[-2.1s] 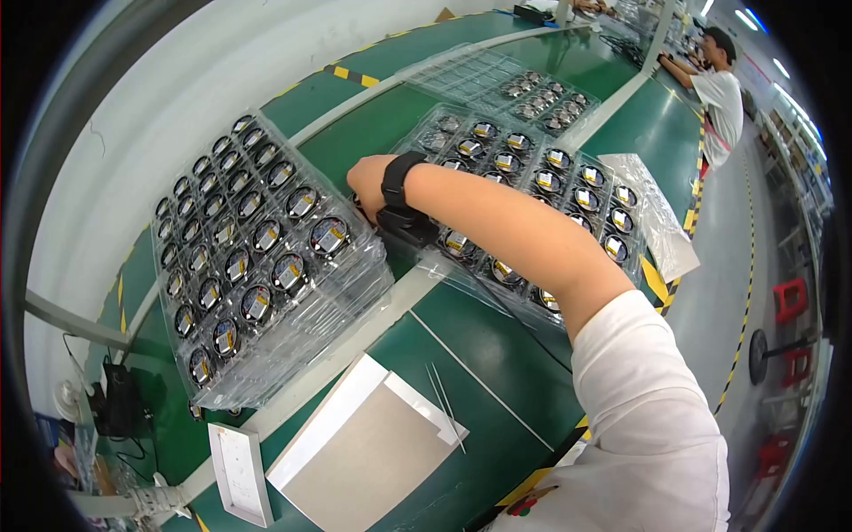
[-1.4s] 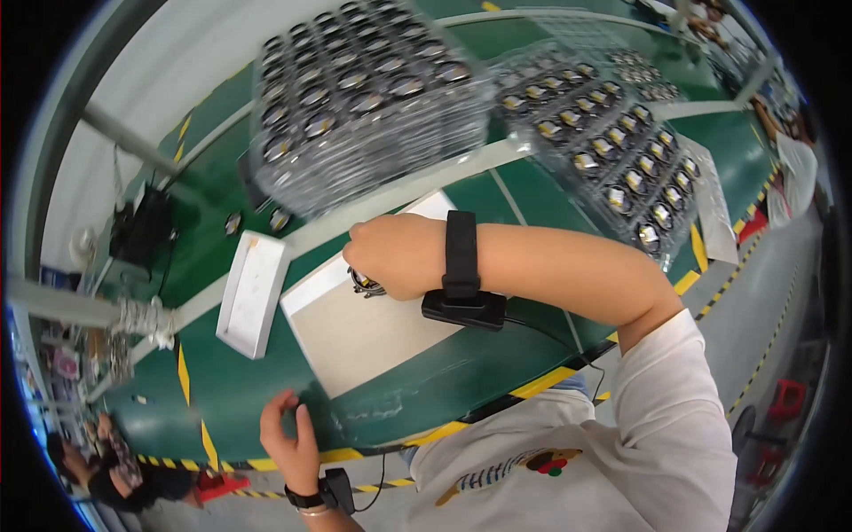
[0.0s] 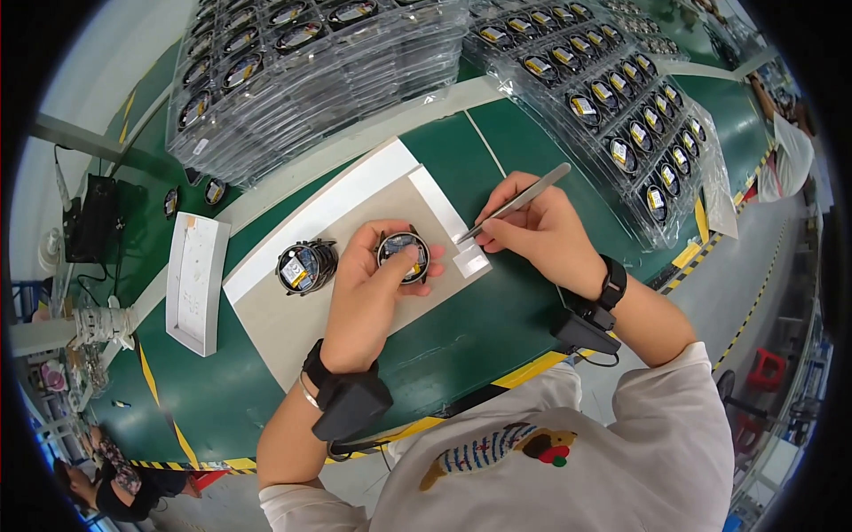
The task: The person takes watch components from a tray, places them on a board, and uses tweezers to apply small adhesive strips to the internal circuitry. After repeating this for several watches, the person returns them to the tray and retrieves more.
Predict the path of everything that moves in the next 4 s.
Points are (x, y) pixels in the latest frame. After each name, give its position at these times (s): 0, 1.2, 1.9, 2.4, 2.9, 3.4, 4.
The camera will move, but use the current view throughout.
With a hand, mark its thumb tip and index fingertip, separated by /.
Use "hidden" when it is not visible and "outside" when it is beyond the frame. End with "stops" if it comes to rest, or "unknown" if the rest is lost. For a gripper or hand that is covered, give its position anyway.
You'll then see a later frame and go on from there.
metal tweezers: (515, 202) (504, 211) (520, 234) (544, 210) (512, 191) (514, 184) (517, 179)
round open watch case: (402, 258) (397, 270) (407, 268) (401, 268) (414, 267) (418, 277) (374, 285)
left hand: (410, 250)/(414, 232) (406, 260)/(418, 243) (410, 256)/(424, 236) (417, 263)/(419, 244) (429, 273)/(423, 236) (426, 282)/(427, 256) (313, 283)/(292, 241)
right hand: (487, 227)/(490, 215) (467, 222)/(471, 211) (461, 247)/(465, 235) (488, 223)/(492, 207) (476, 212)/(479, 202) (490, 193)/(492, 188) (488, 198)/(491, 188)

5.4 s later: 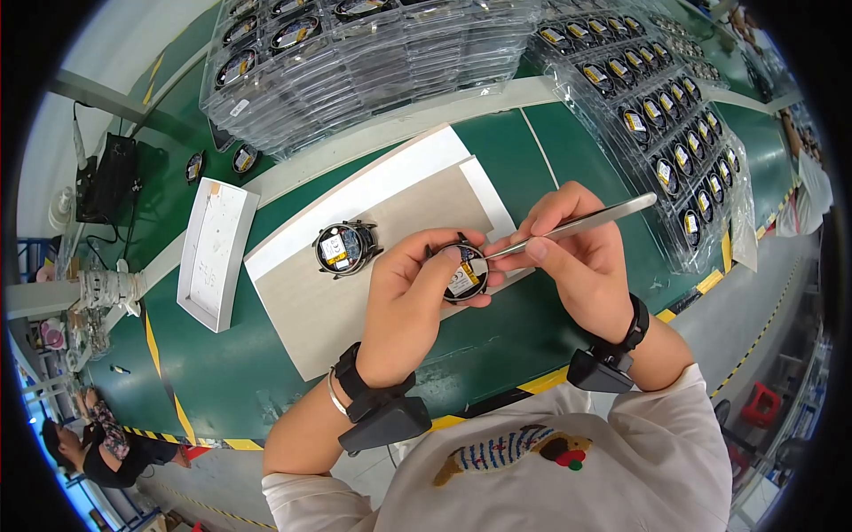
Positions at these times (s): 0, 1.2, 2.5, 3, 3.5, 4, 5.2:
metal tweezers: (570, 227) (585, 307) (545, 191) (549, 189) (549, 187) (568, 195) (580, 251)
round open watch case: (459, 271) (441, 271) hidden (415, 275) stops
round open watch case: (342, 247) (342, 247) (342, 247) (346, 250) (366, 249) (435, 266) (460, 271)
left hand: (455, 251)/(476, 237) (461, 269)/(468, 244) (475, 288)/(471, 235) (348, 282)/(341, 207) (398, 253)/(378, 204) (443, 252)/(455, 234) (465, 266)/(477, 235)
right hand: (532, 243)/(541, 233) (539, 286)/(538, 288) (517, 208)/(522, 198) (520, 206)/(524, 198) (519, 203)/(523, 196) (539, 206)/(545, 198) (529, 264)/(534, 254)

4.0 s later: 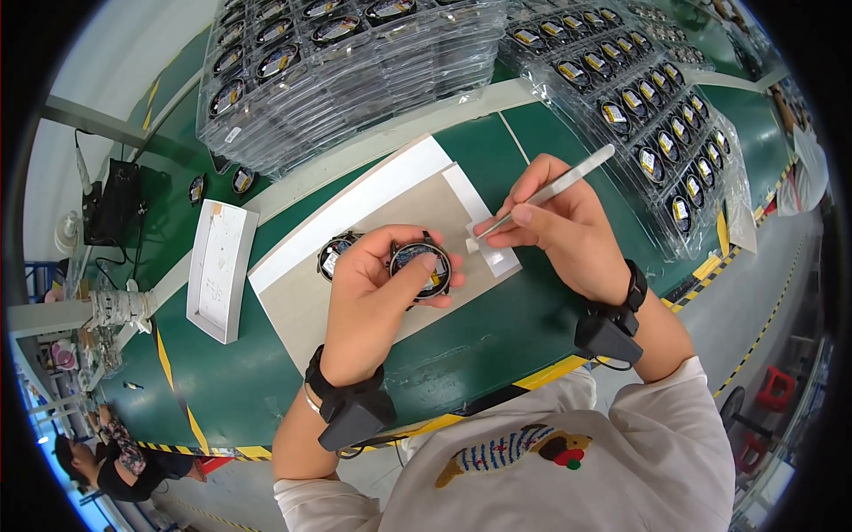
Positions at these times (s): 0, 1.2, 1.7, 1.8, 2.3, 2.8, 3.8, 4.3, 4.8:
metal tweezers: (545, 193) (557, 246) (573, 253) (572, 245) (535, 185) (526, 185) (542, 184) (544, 208) (544, 233)
round open watch case: (419, 270) (443, 273) (432, 274) (438, 271) (289, 275) (314, 307) stops
round open watch case: (339, 257) (339, 257) (339, 257) (339, 257) (339, 257) (339, 257) (359, 253) (404, 280) (430, 278)
left hand: (426, 256)/(438, 239) (450, 268)/(460, 239) (451, 271)/(454, 243) (452, 271)/(453, 237) (293, 268)/(294, 254) (454, 286)/(447, 234) (378, 249)/(370, 225) (414, 262)/(426, 252) (434, 270)/(449, 243)
right hand: (517, 205)/(522, 197) (508, 262)/(512, 252) (525, 262)/(533, 251) (524, 251)/(531, 239) (503, 204)/(508, 192) (491, 202)/(495, 192) (515, 193)/(519, 182) (515, 223)/(522, 205) (505, 250)/(511, 237)

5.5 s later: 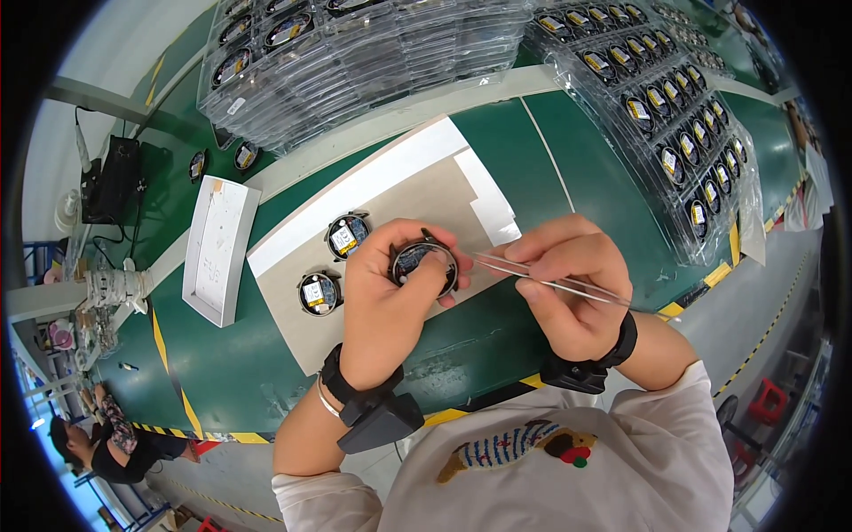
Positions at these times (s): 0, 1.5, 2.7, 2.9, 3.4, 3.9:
metal tweezers: (559, 285) (544, 163) (572, 205) (575, 212) (562, 245) (566, 242)
round open watch case: (349, 235) (349, 235) (409, 270) (414, 274) (433, 281) (439, 280)
left hand: (444, 261)/(454, 242) (470, 278)/(450, 208) (418, 247)/(438, 229) (429, 255)/(447, 241) (449, 266)/(466, 255) (442, 271)/(470, 246)
right hand: (523, 277)/(532, 265) (508, 177)/(513, 169) (536, 215)/(543, 198) (538, 226)/(548, 206) (528, 262)/(539, 243) (523, 254)/(533, 236)

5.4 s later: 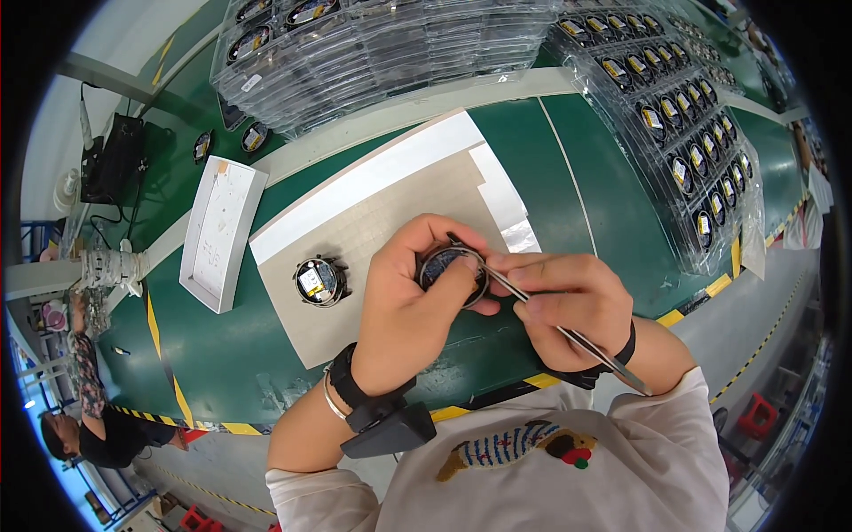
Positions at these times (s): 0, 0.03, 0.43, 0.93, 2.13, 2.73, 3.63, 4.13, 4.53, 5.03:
metal tweezers: (566, 331) (566, 331) (547, 224) (532, 210) stops
round open watch case: (321, 281) (321, 281) (321, 281) (321, 281) (321, 281) (359, 290) hidden hidden hidden hidden
round open watch case: (453, 274) (449, 271) (401, 259) (386, 394) (409, 381) (430, 266) hidden hidden hidden hidden
stack of watch cases: hidden hidden hidden hidden hidden hidden (492, 237) outside outside outside
left hand: (470, 263)/(480, 238) (467, 259)/(477, 235) (420, 251)/(426, 224) (337, 387)/(373, 366) (382, 405)/(352, 305) (370, 318)/(349, 259) outside (280, 460)/(262, 404) (281, 404)/(255, 394) (280, 404)/(257, 394)
right hand: (533, 299)/(542, 298) (533, 301)/(542, 302) (552, 192)/(532, 185) (404, 409)/(407, 386) (445, 384)/(400, 353) (459, 282)/(403, 242) (504, 269)/(485, 206) outside (548, 5)/outside outside

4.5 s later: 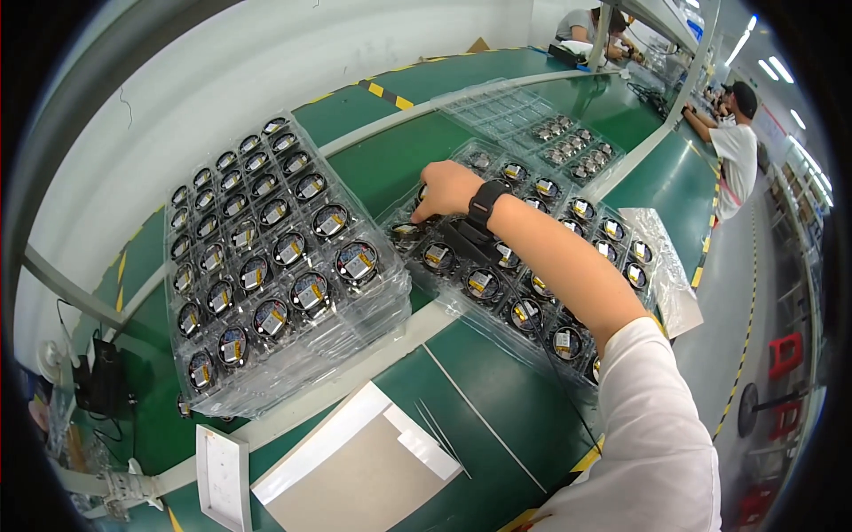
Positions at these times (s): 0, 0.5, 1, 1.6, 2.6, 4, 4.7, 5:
stack of watch cases: (423, 199) (446, 181) (465, 158) hidden hidden hidden hidden hidden
right hand: (417, 218)/(429, 189) (440, 187)/(453, 171) (454, 164)/(470, 145) (388, 217)/(389, 189) (330, 297)/(349, 260) (289, 320)/(303, 276) (241, 348)/(255, 305) (205, 363)/(214, 323)

